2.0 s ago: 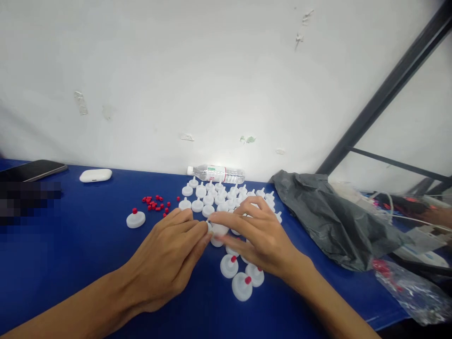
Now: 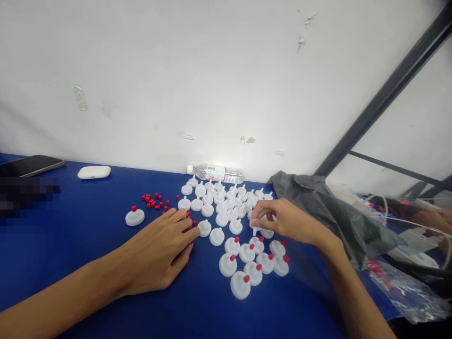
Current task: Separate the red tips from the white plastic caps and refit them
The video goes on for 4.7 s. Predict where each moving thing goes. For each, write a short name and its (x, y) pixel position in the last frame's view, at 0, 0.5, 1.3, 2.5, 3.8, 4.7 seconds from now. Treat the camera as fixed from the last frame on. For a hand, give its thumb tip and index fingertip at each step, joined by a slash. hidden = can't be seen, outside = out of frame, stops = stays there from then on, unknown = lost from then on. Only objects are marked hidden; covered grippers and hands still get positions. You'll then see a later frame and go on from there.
white plastic cap: (256, 245) (256, 245) (257, 244) (229, 234) (214, 240) (254, 239)
small red tip: (261, 239) (261, 239) (262, 238) (213, 235) hidden hidden
left hand: (191, 242)/(191, 250) (192, 242)/(190, 250) (188, 236)/(187, 245) (211, 245)/(212, 232) (211, 246)/(207, 243) (194, 245)/(193, 256)
right hand: (253, 223)/(255, 225) (248, 221)/(245, 225) (261, 246)/(260, 241) (219, 263)/(221, 215) (210, 268)/(209, 222) (252, 234)/(254, 234)

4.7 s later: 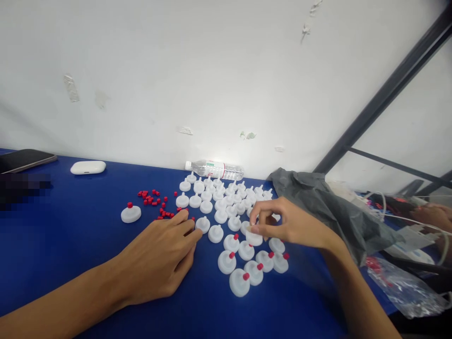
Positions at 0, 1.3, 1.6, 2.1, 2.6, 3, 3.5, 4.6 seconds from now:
white plastic cap: (246, 250) (245, 236) (250, 222) (223, 229) (220, 228) (223, 226) (222, 227) (223, 245)
small red tip: (251, 245) (250, 229) hidden hidden hidden hidden (213, 226) (204, 246)
left hand: (192, 243)/(191, 254) (191, 241)/(194, 249) (192, 239)/(194, 244) (196, 237)/(200, 240) (201, 248)/(201, 253) (200, 248)/(203, 249) (199, 249)/(202, 248) (206, 247)/(204, 249)
right hand: (251, 231)/(253, 231) (249, 238)/(250, 235) (250, 214)/(259, 220) (238, 222)/(236, 219) (228, 233)/(216, 225) (231, 228)/(230, 236) (230, 224)/(226, 234) (213, 267)/(213, 239)

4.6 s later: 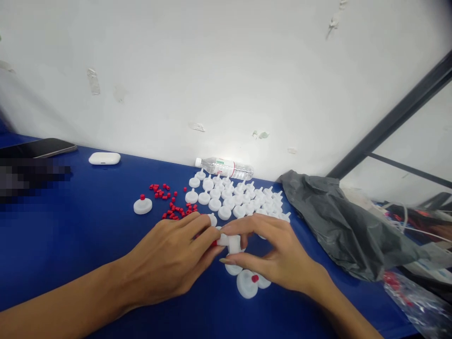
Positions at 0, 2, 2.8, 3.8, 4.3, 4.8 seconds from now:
white plastic cap: (233, 244) (243, 223) stops
white plastic cap: (143, 206) hidden (151, 166) (141, 174) hidden hidden
right hand: (224, 265)/(224, 237) (247, 219)/(241, 218) (250, 214)/(244, 214) stops

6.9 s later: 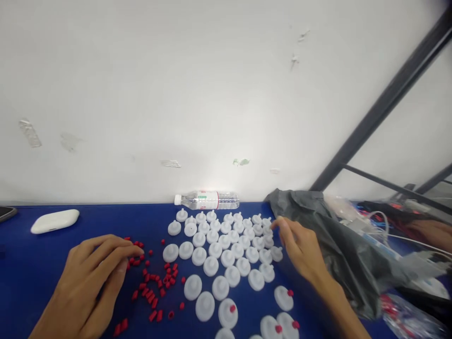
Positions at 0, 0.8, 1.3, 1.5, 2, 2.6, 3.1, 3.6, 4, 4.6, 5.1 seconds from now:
white plastic cap: (284, 299) (291, 296) outside outside outside outside (291, 301) (294, 312) (298, 322) outside outside
white plastic cap: (228, 314) (228, 314) (228, 314) (228, 314) (228, 314) (228, 314) (228, 314) (229, 324) (247, 295) outside (289, 286)
small red tip: (290, 293) (295, 287) outside outside hidden hidden hidden hidden hidden hidden hidden
left hand: (124, 268)/(142, 256) (120, 281)/(142, 269) (142, 338)/(162, 325) outside outside (141, 326)/outside (163, 314)/(172, 307) (166, 308)/(175, 300) (167, 310)/(176, 297) outside (162, 313)/(144, 338)
right hand: (283, 225)/(274, 234) (292, 303)/(283, 280) outside/(266, 305) outside outside outside/(283, 304) (288, 293)/(286, 289) outside outside/(241, 314) outside (296, 315)/(289, 294)

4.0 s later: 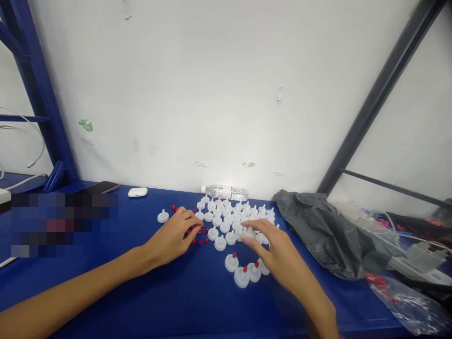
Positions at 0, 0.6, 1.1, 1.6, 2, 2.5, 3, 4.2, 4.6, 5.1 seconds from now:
white plastic cap: (247, 234) (213, 253) (275, 230) (276, 230) (277, 230) hidden hidden hidden hidden hidden
white plastic cap: (277, 268) (277, 268) (277, 268) (277, 268) (278, 267) (278, 247) (223, 257) (271, 255) stops
white plastic cap: (263, 266) (263, 266) (263, 266) (263, 266) (263, 266) (263, 266) (263, 266) (263, 266) (264, 265) (258, 257)
small red tip: (281, 260) (281, 260) (281, 260) (281, 260) (281, 261) (282, 239) hidden hidden hidden hidden
small red tip: (269, 258) (269, 258) (269, 258) (269, 258) (269, 258) (269, 258) (269, 258) (269, 258) (266, 258) (258, 248)
left hand: (201, 227)/(205, 228) (210, 249)/(207, 255) (200, 221)/(191, 233) (201, 225)/(202, 226) (200, 225)/(201, 228) (200, 221)/(203, 222) (210, 254)/(207, 265) (197, 222)/(200, 223) (199, 222)/(202, 225) (204, 242)/(215, 238)
right hand: (246, 235)/(240, 228) (210, 267)/(207, 237) (272, 232)/(270, 225) (260, 234)/(252, 232) (283, 275)/(275, 253) (278, 251)/(273, 242) (219, 271)/(213, 248) (273, 251)/(269, 251) (270, 267)/(267, 263) (258, 255)/(257, 258)

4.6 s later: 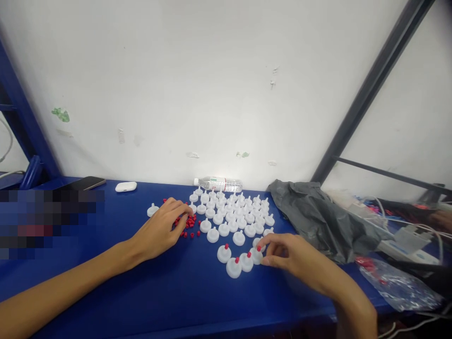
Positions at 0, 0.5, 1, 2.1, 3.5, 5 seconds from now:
white plastic cap: (256, 255) (251, 248) (219, 274) (250, 246) hidden hidden
white plastic cap: (246, 262) (246, 262) (246, 262) (246, 262) (219, 272) (244, 256)
small red tip: (258, 248) (250, 239) hidden hidden hidden hidden
left hand: (189, 215)/(193, 218) (193, 235)/(204, 231) (202, 270)/(199, 279) (187, 211)/(190, 210) (202, 264)/(207, 265) (187, 209)/(192, 209)
right hand: (262, 257)/(259, 253) (249, 246)/(248, 249) (204, 287)/(213, 266) (257, 241)/(251, 238) (205, 277)/(209, 252) (238, 264)/(235, 266)

